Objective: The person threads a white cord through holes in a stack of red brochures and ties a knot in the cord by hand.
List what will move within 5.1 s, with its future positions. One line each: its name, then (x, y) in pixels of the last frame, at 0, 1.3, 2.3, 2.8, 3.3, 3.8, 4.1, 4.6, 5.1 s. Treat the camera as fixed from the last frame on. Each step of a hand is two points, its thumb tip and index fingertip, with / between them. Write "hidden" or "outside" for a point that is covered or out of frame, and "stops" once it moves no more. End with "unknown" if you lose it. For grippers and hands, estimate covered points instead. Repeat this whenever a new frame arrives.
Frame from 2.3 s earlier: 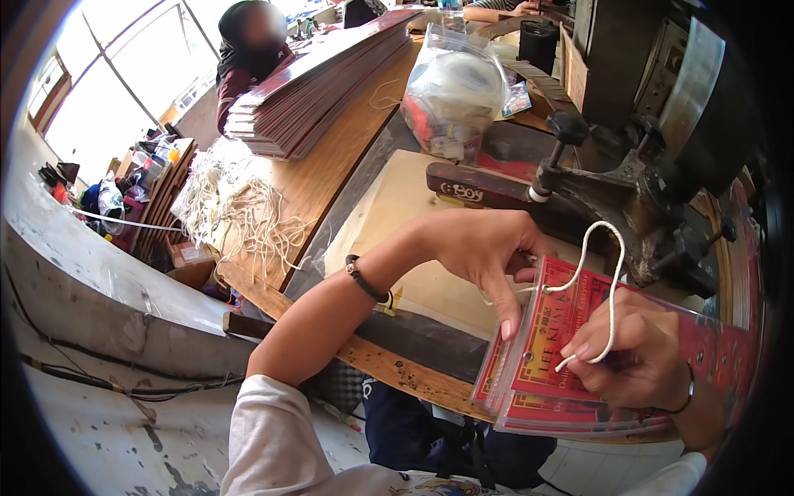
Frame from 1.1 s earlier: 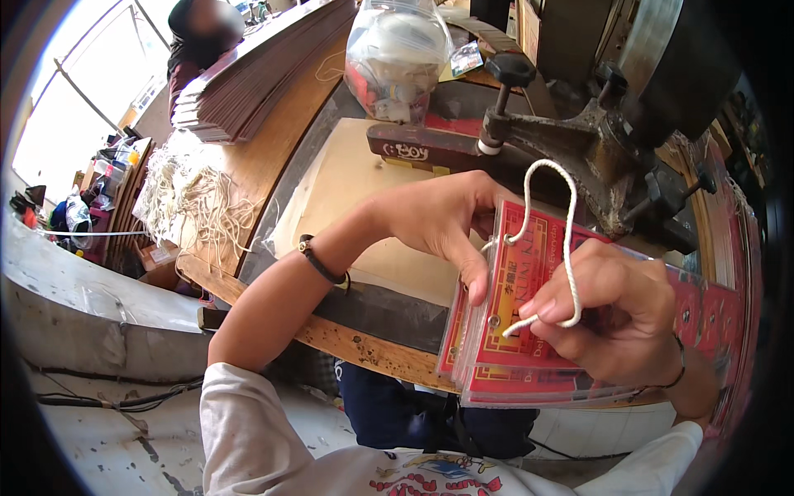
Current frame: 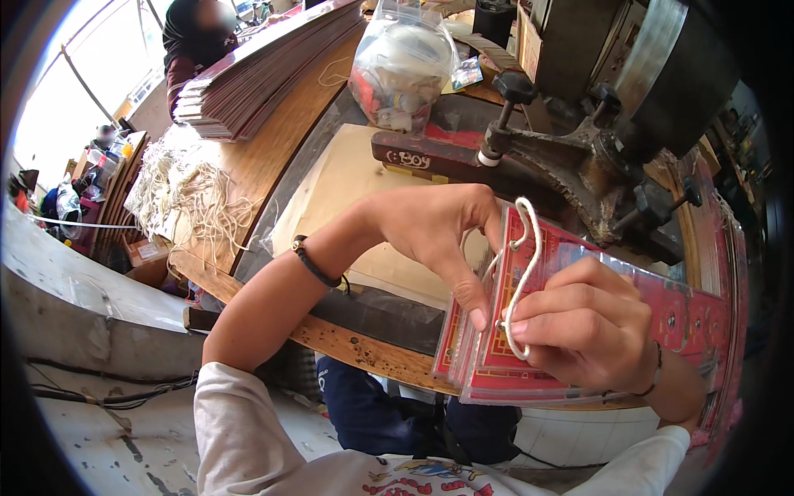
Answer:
white cord: (535, 229) (530, 321) (498, 251) (497, 299) (501, 259) (501, 259) (498, 262) (500, 255) (475, 257)
red laminated brochure: (602, 312) (604, 326) (596, 324) (585, 316) stops
left hand: (481, 329)/(505, 298) (459, 369)/(498, 313) (490, 208)/(489, 196) (500, 233)/(477, 222) (477, 149)/(486, 159) (512, 148)/(530, 120) (521, 162)/(521, 157) (521, 171)/(523, 165) (516, 191)/(508, 188)
right hand: (517, 344)/(518, 326) (524, 375)/(495, 372) (489, 392)/(489, 305) (487, 273)/(523, 233) (523, 226)/(522, 204) (535, 201)/(534, 195) (538, 197)/(534, 185) (537, 195)/(536, 172) (521, 213)/(521, 173)

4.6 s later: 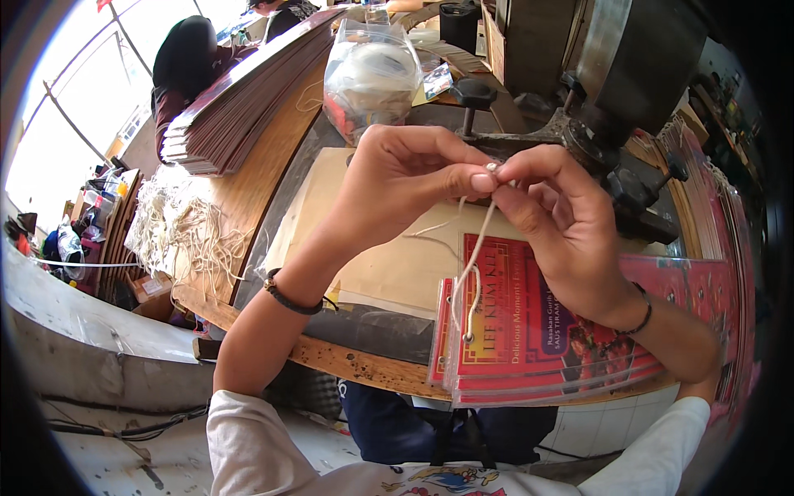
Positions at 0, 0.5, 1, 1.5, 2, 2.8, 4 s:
white cord: (471, 263) (446, 269) (439, 276) (440, 283) (435, 287) (427, 283) (437, 295)
left hand: (484, 177)/(487, 170) (479, 198)/(474, 195) (470, 217)/(477, 201) (461, 215)/(455, 203) (462, 233)/(458, 213) (451, 232)/(458, 224) (458, 246)/(445, 234)
right hand: (501, 199)/(498, 175) (487, 219)/(482, 178) (484, 222)/(487, 205) (482, 231)/(472, 204) (484, 237)/(469, 201) (477, 240)/(473, 210) (477, 231)/(495, 239)

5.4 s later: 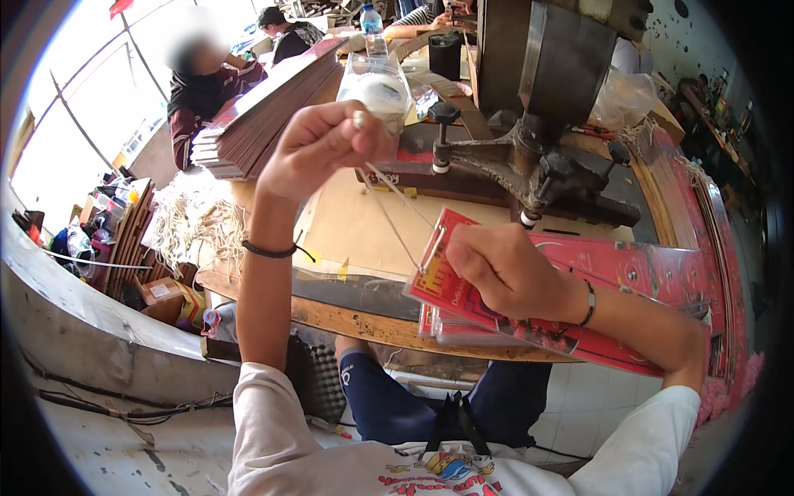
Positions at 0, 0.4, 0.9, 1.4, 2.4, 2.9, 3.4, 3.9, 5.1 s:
white cord: (395, 223) (440, 232) (453, 251) (431, 267) (425, 249) (424, 235) (428, 248) (429, 244) (422, 238)
red laminated brochure: (552, 288) (584, 267) (563, 265) (545, 270) (517, 266) stops
left hand: (357, 122)/(364, 151) (441, 132)/(448, 157) (493, 217)/(495, 223) (477, 236)/(478, 248) (469, 201)/(478, 208) (448, 173)/(455, 179) (457, 205)/(457, 199) (452, 205)/(454, 201) (450, 198)/(454, 211)
right hand: (451, 257)/(459, 267) (484, 325)/(510, 283) (490, 334)/(524, 292) (448, 343)/(476, 318) (479, 210)/(476, 186) (484, 199)/(479, 174) (468, 214)/(473, 190) (470, 204)/(474, 190) (484, 185)/(490, 172)

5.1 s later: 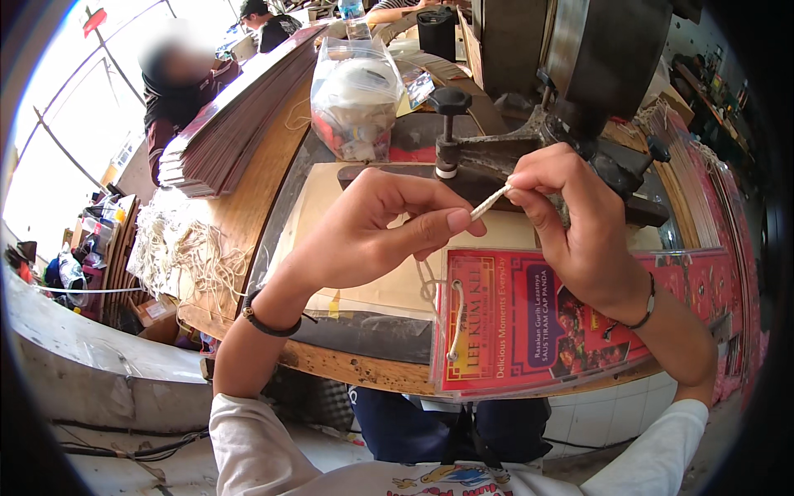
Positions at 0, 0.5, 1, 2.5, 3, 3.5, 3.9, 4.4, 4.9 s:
white cord: (432, 275) (414, 293) (442, 285) (448, 278) (455, 271) stops
left hand: (469, 221)/(472, 233) (439, 237)/(431, 257) (454, 228)/(463, 218) (465, 240)/(475, 226) (464, 256)/(468, 241) (470, 242)/(475, 217) (466, 231)/(462, 211) (463, 254)/(462, 245) (470, 231)/(471, 214)
right hand: (513, 199)/(523, 182) (497, 214)/(504, 197) (487, 236)/(490, 221) (504, 207)/(510, 193) (507, 209)/(514, 192) (489, 235)/(495, 217) (482, 239)/(490, 219) (513, 198)/(519, 181) (485, 239)/(491, 220)

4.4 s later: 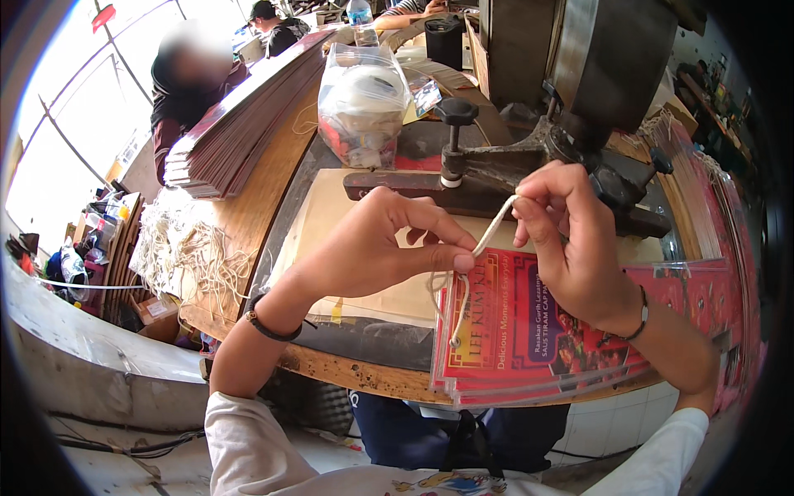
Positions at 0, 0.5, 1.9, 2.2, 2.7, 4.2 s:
left hand: (464, 263)/(464, 254) (471, 240)/(473, 223) (468, 235)/(474, 222) (469, 235)/(478, 220) (455, 242)/(458, 227) (460, 248)/(466, 237)
right hand: (515, 208)/(521, 191) (487, 249)/(492, 230) (495, 247)/(485, 229) (493, 238)/(489, 213) (490, 241)/(494, 227) (487, 260)/(486, 250)

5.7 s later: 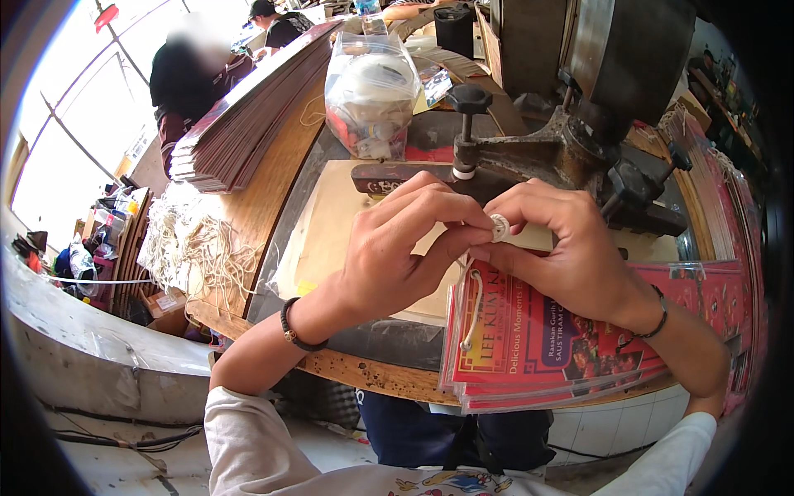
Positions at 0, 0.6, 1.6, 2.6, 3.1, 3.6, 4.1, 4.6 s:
white cord: (468, 275) (469, 272) (466, 280) (481, 289) (476, 285) (476, 294) stops
left hand: (471, 226)/(472, 216) (463, 202)/(459, 190) (472, 208)/(468, 196) (469, 215)/(461, 199) (461, 216)/(462, 204) (450, 208)/(448, 194) (452, 217)/(458, 210) (451, 226)/(461, 223)
right hand: (484, 254)/(491, 227) (488, 245)/(497, 228) (491, 229)/(483, 219) (493, 238)/(483, 237) (502, 231)/(486, 228) (489, 237)/(484, 238) (489, 247)/(478, 239) (488, 255)/(470, 242)

